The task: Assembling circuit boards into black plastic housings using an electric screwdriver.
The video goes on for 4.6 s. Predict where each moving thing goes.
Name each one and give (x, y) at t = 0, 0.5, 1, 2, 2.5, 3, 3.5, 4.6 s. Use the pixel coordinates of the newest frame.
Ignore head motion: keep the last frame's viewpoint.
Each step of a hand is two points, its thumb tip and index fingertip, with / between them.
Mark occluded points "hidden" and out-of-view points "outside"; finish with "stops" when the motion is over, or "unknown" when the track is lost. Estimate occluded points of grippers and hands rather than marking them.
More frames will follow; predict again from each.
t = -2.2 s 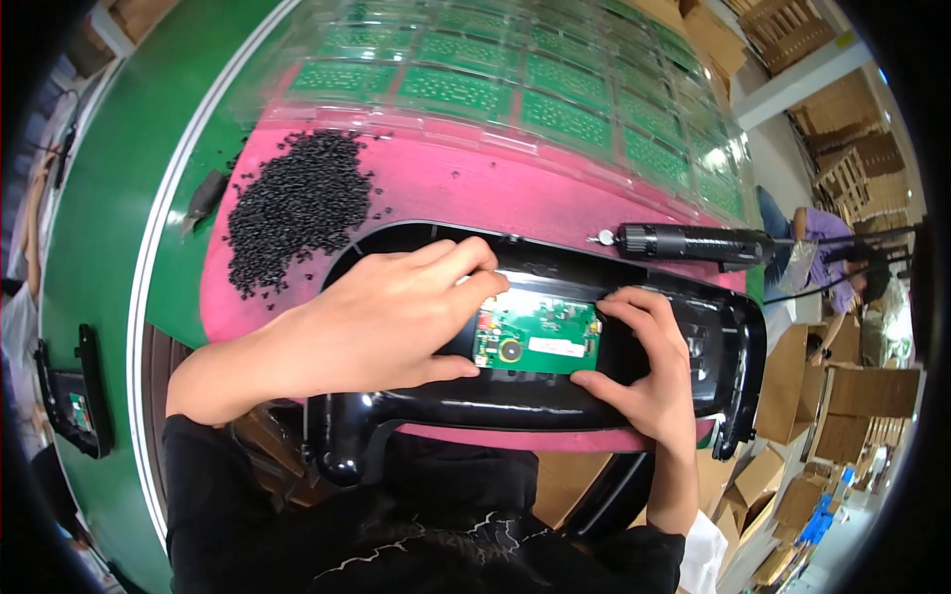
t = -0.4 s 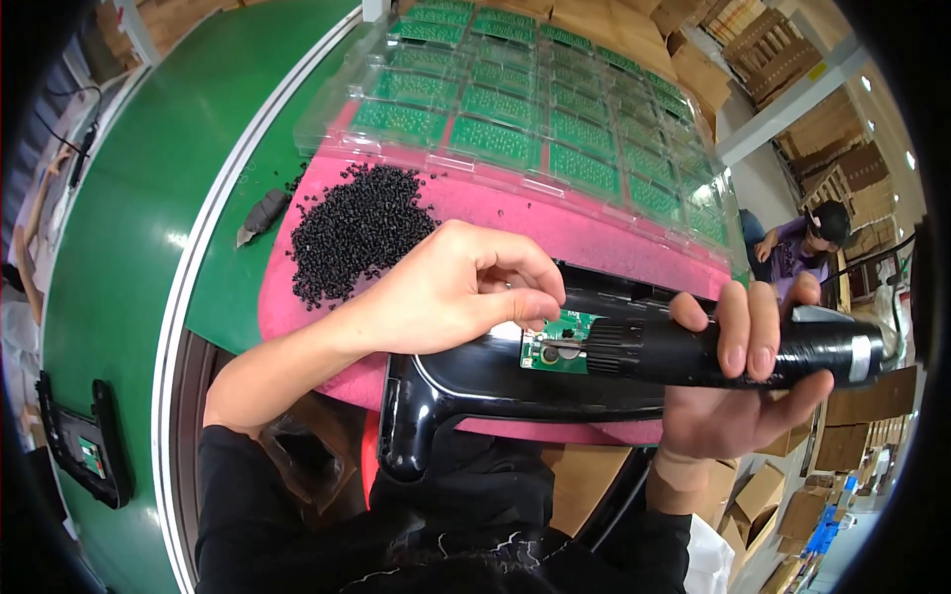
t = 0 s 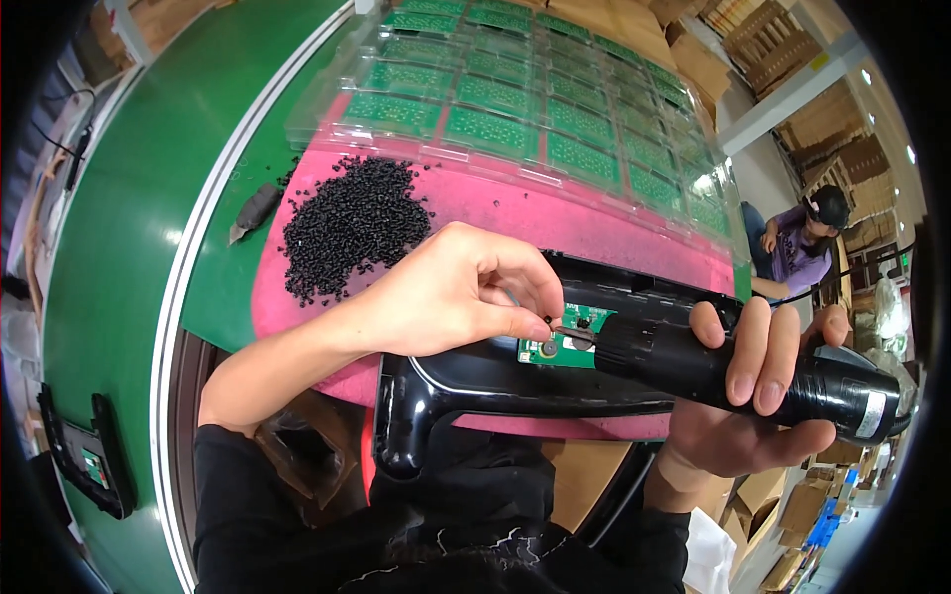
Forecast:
black electric screwdriver: (743, 371) (723, 380) (767, 368) (738, 315) (736, 378) (721, 415) (722, 397) (689, 282)
left hand: (540, 334)/(553, 312) (533, 333)/(549, 307) (526, 316)/(546, 296) (484, 335)/(530, 325) (484, 327)/(537, 320) (553, 394)/(593, 352) (538, 362)/(552, 339) (521, 312)/(513, 297)
right hand: (828, 453)/(837, 316) (794, 480)/(815, 332) (834, 400)/(819, 310) (743, 306)/(713, 264) (774, 402)/(742, 338) (821, 462)/(808, 393) (815, 463)/(801, 362) (697, 270)/(672, 222)

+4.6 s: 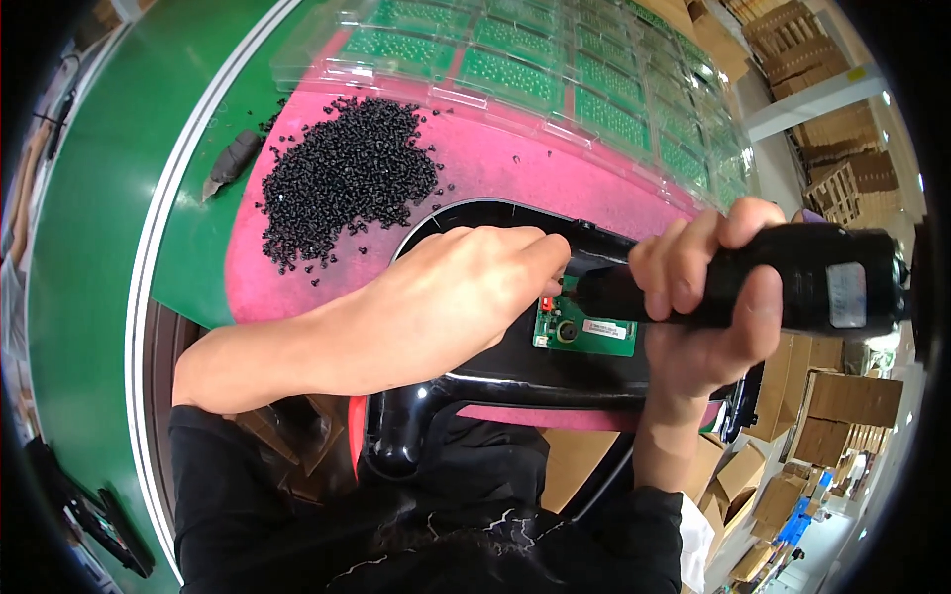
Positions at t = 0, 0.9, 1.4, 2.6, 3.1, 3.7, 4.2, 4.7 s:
black electric screwdriver: (736, 282) (736, 295) (746, 363) (726, 382) (725, 367) (750, 422) (774, 372) (769, 362)
left hand: (540, 290)/(532, 273) (548, 303)/(540, 287) (559, 324)/(565, 303) (554, 305)/(509, 299) (536, 306)/(532, 285) (553, 356)/(562, 331) (522, 347)/(545, 313) (520, 350)/(555, 313)
right hand: (772, 285)/(735, 215) (780, 313)/(726, 238) (848, 425)/(836, 336) (760, 472)/(738, 338) (721, 461)/(671, 312) (827, 524)/(836, 408) (808, 394)/(779, 320) (798, 395)/(761, 315)

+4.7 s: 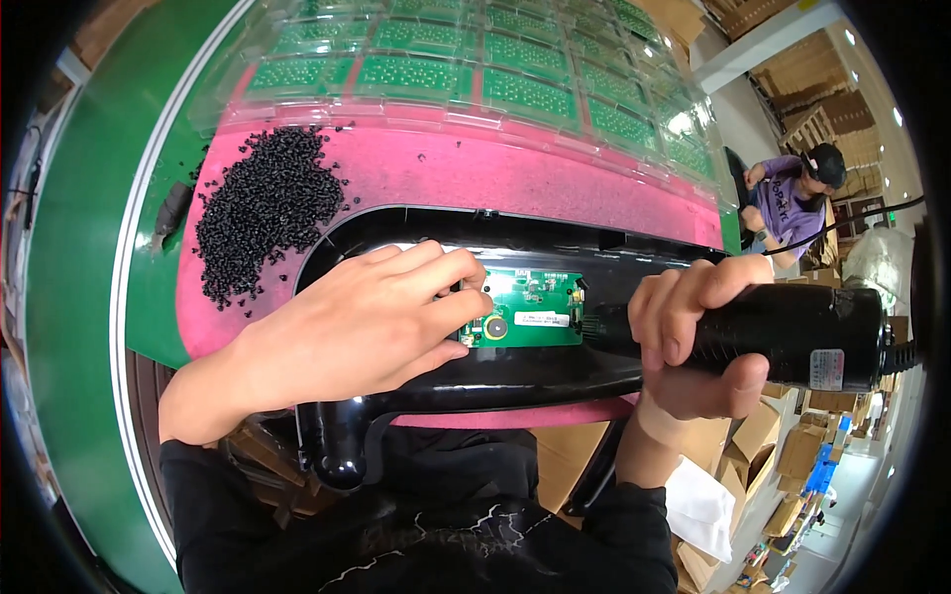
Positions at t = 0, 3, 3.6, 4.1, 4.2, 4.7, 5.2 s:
black electric screwdriver: (743, 333) (672, 204) stops
black plastic housing: hidden (598, 441) (598, 446) (639, 477) (660, 477) (660, 432) (559, 347)
left hand: (452, 353)/(479, 311) (61, 217)/(67, 184) (152, 316)/(162, 297) (336, 452)/(347, 442) (474, 532)/(480, 529) (537, 480)/(527, 370) (419, 286)/(428, 179)
right hand: (772, 380)/(716, 280) (572, 454)/(572, 451) (547, 453)/(546, 452) (653, 499)/(650, 505) (669, 507)/(662, 507) (630, 514)/(678, 437) (592, 359)/(599, 319)

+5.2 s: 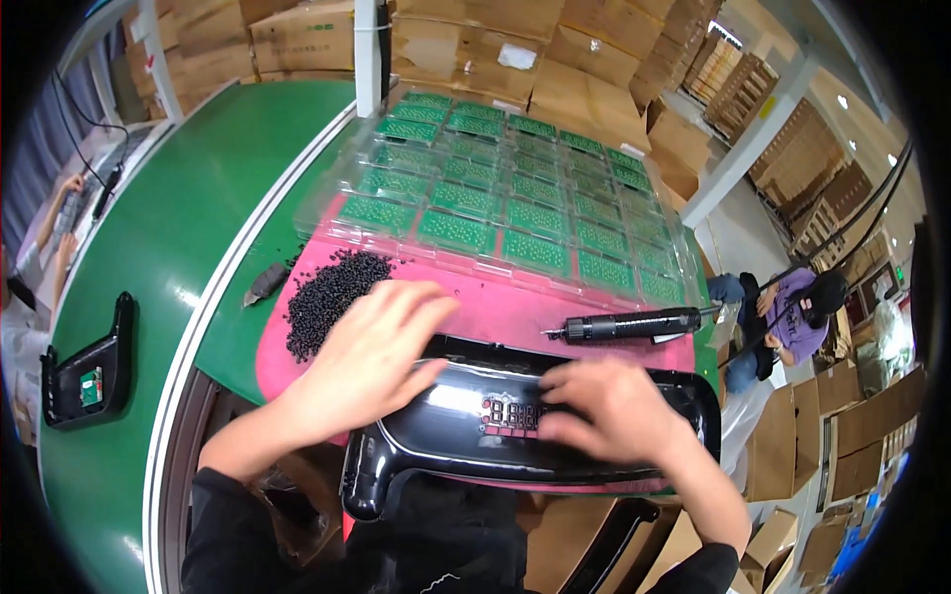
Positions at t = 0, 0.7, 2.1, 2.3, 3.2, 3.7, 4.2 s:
green circuit board: hidden (476, 123) (481, 474) (489, 464) (511, 399) (512, 398) (503, 398)
left hand: (438, 363)/(450, 301) (470, 350)/(468, 329) (440, 492)/(496, 469) (450, 479)/(494, 449) (459, 428)/(474, 375) (463, 429)/(478, 373) (469, 436)/(477, 372)
right hand: (548, 424)/(558, 402) (473, 156)/(480, 135) (542, 489)/(546, 467) (552, 481)/(552, 464) (549, 445)/(558, 389) (549, 447)/(557, 391) (555, 452)/(567, 384)

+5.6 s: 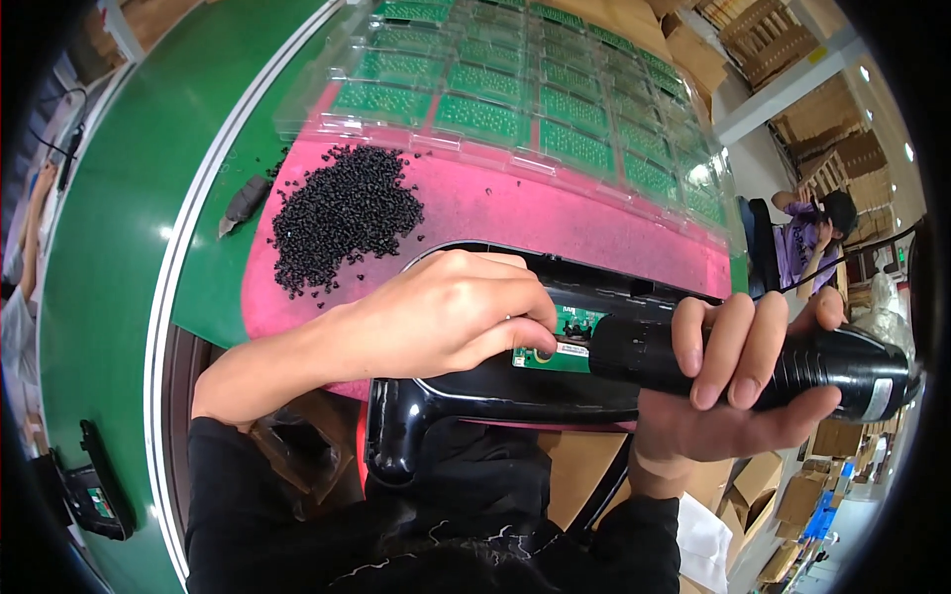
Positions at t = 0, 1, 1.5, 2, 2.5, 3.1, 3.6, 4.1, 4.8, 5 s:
black electric screwdriver: (746, 364) (718, 383) (747, 339) (747, 336) (741, 314) (725, 377) (711, 332) (688, 285) (716, 366) (715, 376)
left hand: (536, 346)/(535, 321) (531, 354)/(530, 325) (518, 351)/(520, 331) (505, 371)/(498, 353) (507, 363)/(509, 342) (534, 356)/(537, 333) (524, 317)/(529, 299) (517, 311)/(511, 299) (526, 350)/(528, 328) (528, 358)/(534, 328)
right hand: (840, 407)/(839, 282) (812, 458)/(789, 341) (807, 364)/(763, 291) (806, 361)/(756, 290) (791, 328)/(727, 258) (837, 476)/(815, 343) (798, 408)/(722, 275) (729, 314)/(648, 237) (841, 436)/(799, 330) (828, 454)/(785, 339)

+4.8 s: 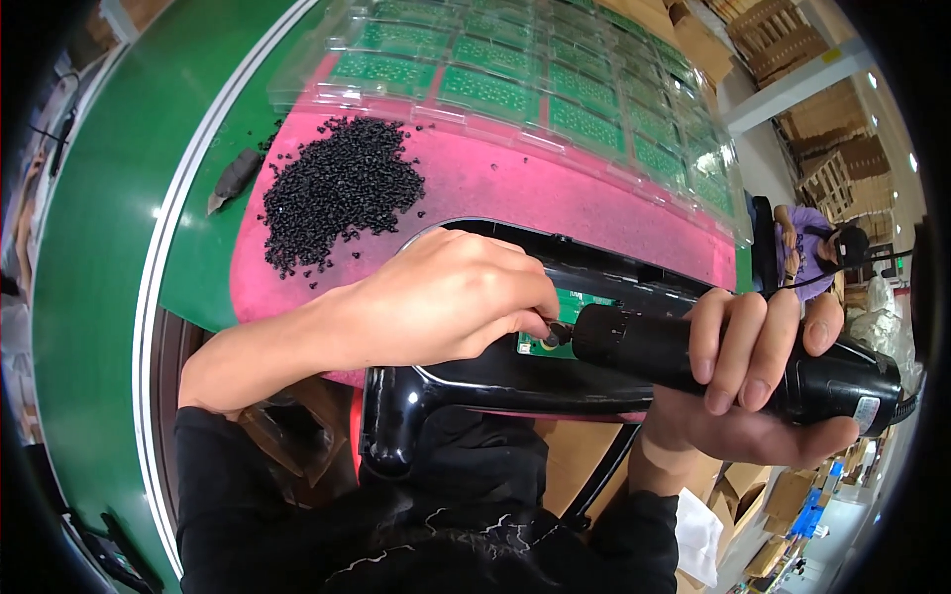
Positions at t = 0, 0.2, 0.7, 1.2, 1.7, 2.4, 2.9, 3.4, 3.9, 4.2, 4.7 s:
black electric screwdriver: (736, 362) (732, 373) (713, 375) (700, 384) (720, 391) (744, 443) (755, 373) (754, 366) (724, 256) stops
black plastic housing: (562, 327) (562, 327) (562, 327) (562, 327) (562, 327) (562, 327) (562, 327) (576, 334) (588, 333) (586, 304) outside
green circuit board: (568, 324) (568, 324) (568, 324) (568, 324) (568, 324) (568, 324) (568, 324) (581, 326) (548, 318) (514, 300) (141, 218)
left hand: (531, 335)/(534, 312) (534, 344)/(542, 313) (528, 313)/(520, 300) (523, 337)/(525, 311) (515, 342)/(518, 321) (538, 384)/(552, 349) (529, 353)/(543, 290) (482, 251)/(501, 220) (490, 244)/(496, 222) (465, 224)/(453, 211) (79, 322)/(74, 296)
right hand: (855, 443)/(821, 331) (842, 461)/(807, 340) (774, 474)/(718, 338) (743, 472)/(689, 334) (783, 495)/(740, 354) (809, 546)/(817, 438) (816, 399)/(766, 323) (801, 392)/(742, 308) (781, 363)/(783, 322) (708, 440)/(724, 445) (550, 480)/(566, 495)

